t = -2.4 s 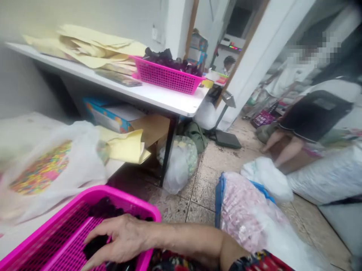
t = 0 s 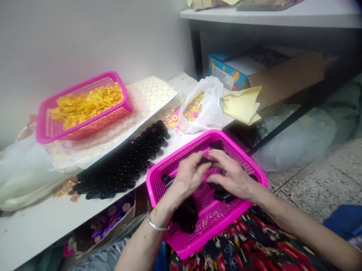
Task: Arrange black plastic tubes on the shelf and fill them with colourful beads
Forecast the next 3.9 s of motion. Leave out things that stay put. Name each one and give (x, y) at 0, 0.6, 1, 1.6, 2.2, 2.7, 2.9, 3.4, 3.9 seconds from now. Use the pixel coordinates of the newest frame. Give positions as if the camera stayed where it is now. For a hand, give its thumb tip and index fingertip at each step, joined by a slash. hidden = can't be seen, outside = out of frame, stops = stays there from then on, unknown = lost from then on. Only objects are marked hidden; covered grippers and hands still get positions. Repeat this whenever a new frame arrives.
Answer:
black plastic tube: (203, 160) (183, 149) (173, 144) (173, 144) (173, 144) hidden hidden hidden hidden
black plastic tube: hidden (195, 186) (209, 175) (211, 174) hidden hidden hidden hidden hidden
black plastic tube: hidden hidden hidden (201, 178) (195, 167) (175, 131) (172, 133) (172, 137) (171, 140)
black plastic tube: hidden hidden hidden hidden hidden (215, 159) (215, 159) (217, 162) (219, 166)
left hand: (209, 164)/(211, 156) (175, 147)/(177, 146) unknown
right hand: (212, 174)/(207, 155) (211, 183)/(209, 184) (212, 178)/(208, 171) (215, 179)/(207, 172) (202, 184)/(202, 171) (232, 166)/(230, 166) (226, 168)/(225, 169) (208, 162)/(205, 160) (222, 167)/(220, 161)

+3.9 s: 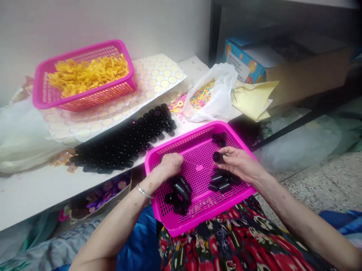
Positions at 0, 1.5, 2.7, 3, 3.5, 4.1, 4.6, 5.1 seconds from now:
black plastic tube: hidden hidden hidden (192, 177) (196, 167) stops
black plastic tube: hidden hidden hidden hidden (214, 158) (216, 165) (212, 166) (214, 167)
left hand: (176, 166)/(180, 166) (204, 164)/(208, 150) (179, 196)/(187, 196) (194, 186)/(197, 176) (199, 177)/(199, 164) (204, 176)/(205, 168) stops
right hand: (223, 158)/(221, 152) (212, 155)/(202, 152) (215, 177)/(212, 176) (215, 178)/(209, 174) (213, 169)/(208, 158) (222, 169)/(213, 165) (221, 170)/(215, 172) (221, 171)/(215, 172)

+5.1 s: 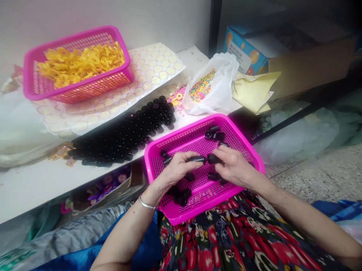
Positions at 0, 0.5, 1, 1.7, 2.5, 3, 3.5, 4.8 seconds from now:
black plastic tube: (196, 160) (196, 160) (199, 162) (187, 158) (165, 156) (146, 164) (167, 172) (178, 169)
black plastic tube: (214, 158) (214, 158) (210, 162) (209, 154) (175, 116) stops
left hand: (203, 165)/(204, 160) (200, 166)/(201, 157) (208, 170)/(206, 154) (196, 164)/(194, 153) (176, 163)/(171, 151) (158, 168)/(149, 159) (177, 177)/(171, 166) (191, 174)/(187, 161)
right hand: (220, 163)/(214, 164) (217, 163)/(211, 163) (217, 165)/(208, 162) (205, 161)/(203, 158) (178, 122)/(172, 119) (181, 173)/(185, 172) (185, 168)/(180, 162) (188, 164)/(189, 152)

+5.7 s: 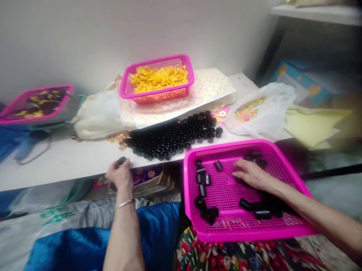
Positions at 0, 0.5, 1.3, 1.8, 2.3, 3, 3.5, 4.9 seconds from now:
black plastic tube: (120, 161) (130, 153) stops
black plastic tube: (218, 166) (225, 166) (305, 187) (330, 187) (303, 187) (298, 190) (318, 196) (292, 195)
black plastic tube: hidden hidden (220, 182) (231, 179) (229, 181) hidden hidden hidden
left hand: (131, 158)/(124, 159) (150, 157)/(147, 154) (223, 190)/(224, 186) (240, 191)/(234, 179) (229, 176)/(227, 172) (205, 181)/(208, 171) (234, 198)/(227, 179) (236, 186)/(230, 174)
right hand: (235, 173)/(237, 176) (222, 167)/(221, 164) (248, 190)/(245, 176) (256, 190)/(253, 177) (251, 192)/(247, 180) (250, 193)/(247, 180) (252, 197)/(248, 183) (246, 196)/(239, 192)

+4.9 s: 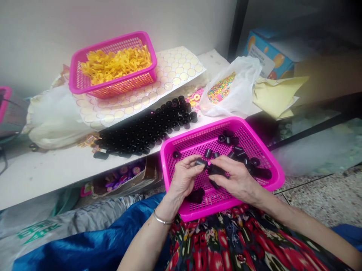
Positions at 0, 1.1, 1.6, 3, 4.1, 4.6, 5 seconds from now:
black plastic tube: (201, 163) (187, 173) (107, 161) (107, 154) hidden hidden hidden
black plastic tube: hidden hidden hidden (202, 160) (104, 169) (107, 160) (108, 157)
black plastic tube: (208, 153) (208, 153) (208, 154) (218, 157) (218, 159) (217, 156) (217, 156)
left hand: (205, 167)/(201, 157) (200, 174)/(195, 160) (117, 156)/(104, 158) (206, 168)/(205, 157) (109, 163)/(108, 164) (114, 163)/(107, 160) (186, 194)/(191, 192)
right hand: (214, 174)/(207, 172) (207, 180)/(204, 162) (214, 156)/(207, 154) (219, 161)/(221, 150) (219, 163)/(219, 159) (198, 194)/(192, 193) unknown

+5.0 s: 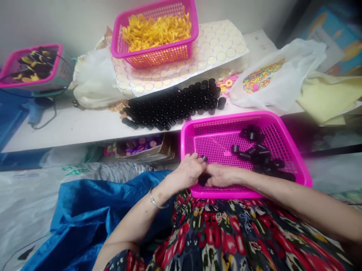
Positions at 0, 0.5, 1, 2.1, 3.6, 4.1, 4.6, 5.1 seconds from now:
black plastic tube: (203, 160) (207, 157) (222, 154) (215, 144) (235, 144) (247, 137) (263, 126) (263, 131)
black plastic tube: hidden (221, 160) (237, 157) hidden hidden hidden hidden hidden
black plastic tube: hidden hidden hidden hidden (269, 130) hidden hidden (311, 124)
left hand: (198, 173)/(203, 172) (210, 167)/(210, 156) (225, 165)/(226, 149) (215, 152)/(213, 142) (236, 153)/(233, 146) unknown

